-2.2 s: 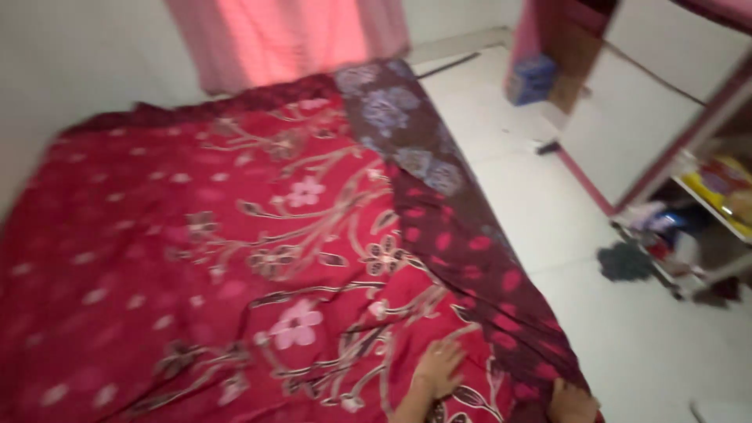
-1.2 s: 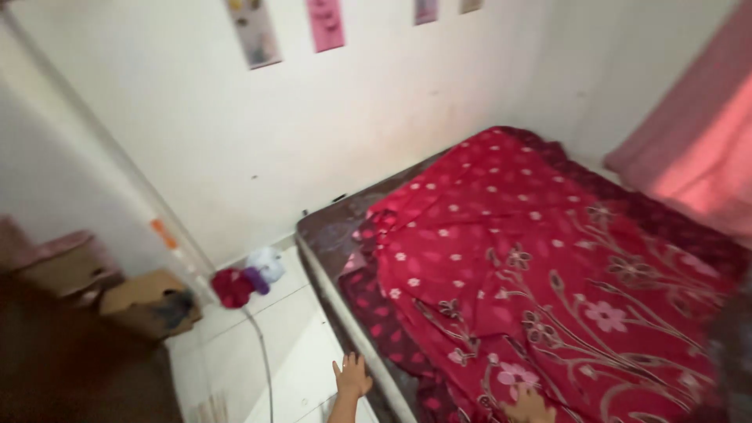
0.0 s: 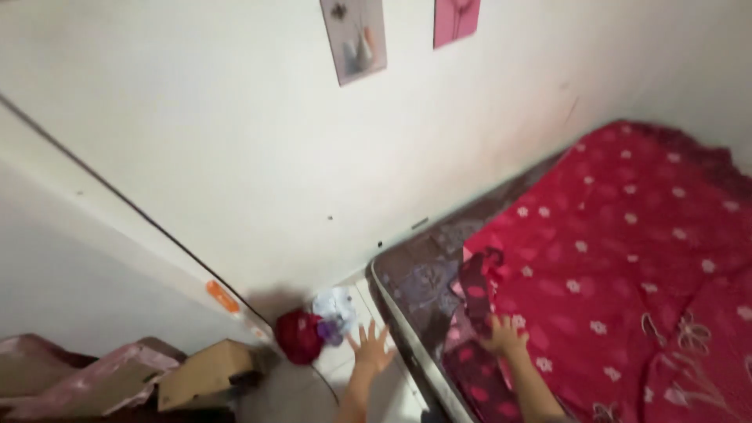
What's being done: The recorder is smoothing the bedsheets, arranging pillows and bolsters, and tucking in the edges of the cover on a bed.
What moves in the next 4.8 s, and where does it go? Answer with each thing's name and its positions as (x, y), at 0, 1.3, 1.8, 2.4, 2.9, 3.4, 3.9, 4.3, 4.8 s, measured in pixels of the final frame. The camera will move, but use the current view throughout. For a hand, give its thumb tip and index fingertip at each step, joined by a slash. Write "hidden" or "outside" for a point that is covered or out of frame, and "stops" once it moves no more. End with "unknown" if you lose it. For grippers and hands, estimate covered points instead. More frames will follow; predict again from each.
red floral fitted bedsheet: (635, 282) (635, 282) (612, 273) (658, 286) (653, 255) (649, 264) (657, 295) (642, 277) (635, 263)
left hand: (397, 354)/(388, 328) (420, 288)/(425, 272) (421, 287)/(421, 269) (487, 271)/(486, 264) (505, 287)/(524, 269) (499, 230)/(500, 238) (494, 220)/(492, 231) (502, 188)/(507, 201) (480, 121)/(492, 133)
right hand: (477, 341)/(491, 313) (467, 316)/(480, 308) (460, 298)/(461, 303) (464, 285)/(489, 276) (523, 256)/(522, 259) (554, 269)/(573, 271) (540, 312)/(576, 325) (468, 273)/(474, 277) (550, 262)/(551, 266)

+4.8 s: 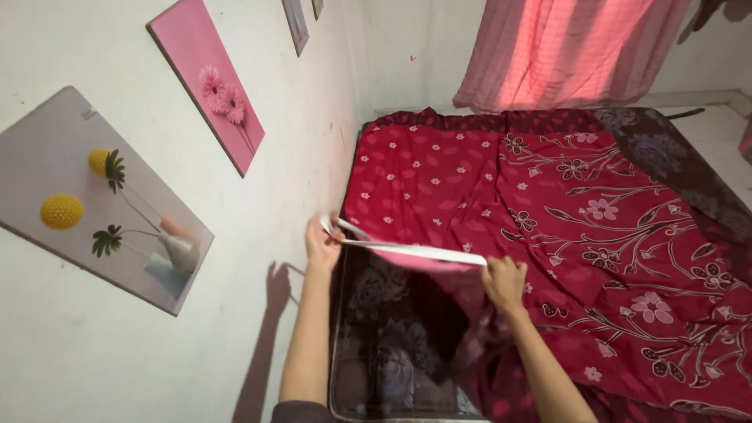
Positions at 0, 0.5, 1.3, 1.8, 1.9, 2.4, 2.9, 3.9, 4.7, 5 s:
red floral fitted bedsheet: (535, 229) (518, 218) (471, 236) (440, 239) (429, 239) (393, 265) (378, 280) (385, 278) (398, 286) (398, 289)
left hand: (314, 217)/(335, 217) (308, 308)/(312, 308) (318, 380)/(308, 363) (303, 364)/(293, 364) (300, 362)/(286, 364) (296, 369)/(293, 371) (283, 378)/(283, 379) (301, 371)/(301, 379) (298, 380)/(296, 386) (298, 377)/(299, 382)
right hand: (481, 274)/(482, 275) (434, 354)/(436, 353) (402, 398)/(414, 400) (374, 407)/(374, 401) (368, 409)/(364, 400) (343, 413)/(329, 407) outside (327, 421)/(326, 421) outside/(328, 419) outside/(339, 414)

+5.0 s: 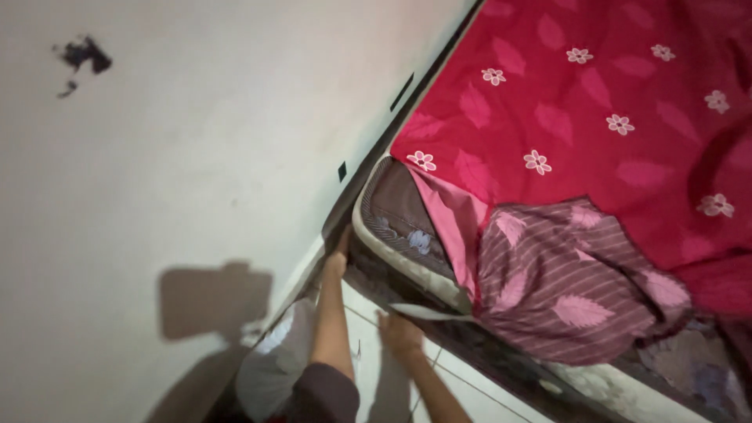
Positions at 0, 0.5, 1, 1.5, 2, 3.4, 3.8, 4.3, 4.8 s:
red floral fitted bedsheet: (599, 147) (576, 161) (563, 159) (583, 148) (601, 151) (595, 154) (591, 161) (593, 172) (604, 193)
left hand: (344, 225)/(343, 231) (330, 247)/(342, 243) (372, 284)/(385, 274) (373, 285)/(389, 276) (380, 277)/(399, 259) (331, 232)/(347, 241) (354, 211)/(360, 214) (345, 209)/(346, 212) (370, 274)/(375, 266)
right hand: (381, 319)/(389, 303) (374, 321)/(394, 301) (391, 336)/(396, 327) (411, 335)/(404, 320) (405, 336)/(406, 321) (367, 280)/(365, 257) (379, 312)/(380, 286) (399, 348)/(398, 307) (408, 350)/(403, 311)

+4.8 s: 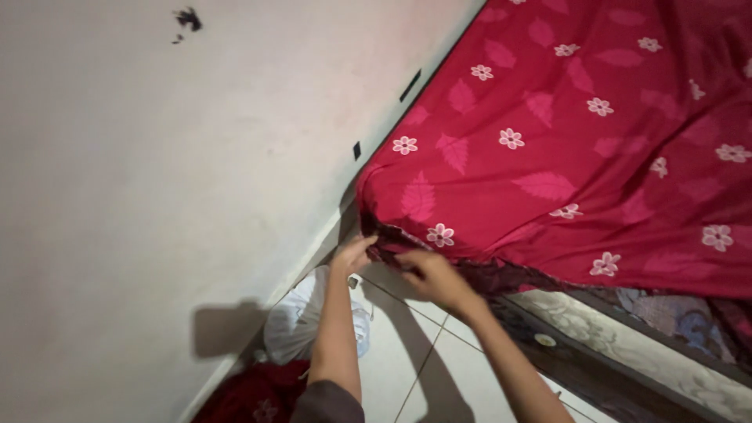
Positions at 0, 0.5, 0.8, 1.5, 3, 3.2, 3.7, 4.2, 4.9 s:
red floral fitted bedsheet: (582, 147) (583, 150) (582, 144) (568, 148) (589, 147) (581, 143) (556, 154) (549, 165) (547, 164)
left hand: (379, 237)/(384, 232) (373, 250)/(379, 243) (376, 234)/(373, 228) (378, 267)/(372, 260) (352, 243)/(343, 239) (360, 228)/(365, 237) (360, 224)/(375, 218) (349, 215)/(362, 211) (344, 215)/(363, 216)
right hand: (409, 285)/(405, 254) (455, 287)/(454, 278) (433, 238)/(448, 231) (426, 233)/(440, 236) (414, 303)/(409, 288) (391, 275)/(386, 268) (401, 273)/(400, 268) (403, 262)/(400, 252) (414, 269)/(408, 268)

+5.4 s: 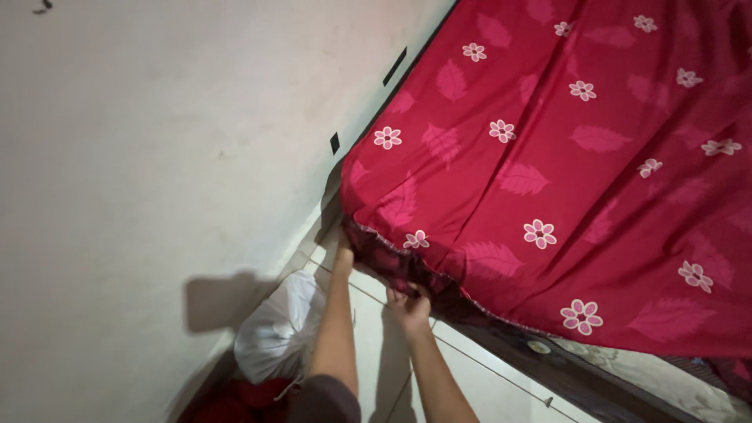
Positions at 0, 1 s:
red floral fitted bedsheet: (564, 176) (681, 101)
left hand: (338, 226)/(351, 220) (407, 196)/(370, 166)
right hand: (418, 285)/(412, 279) (433, 205)/(450, 169)

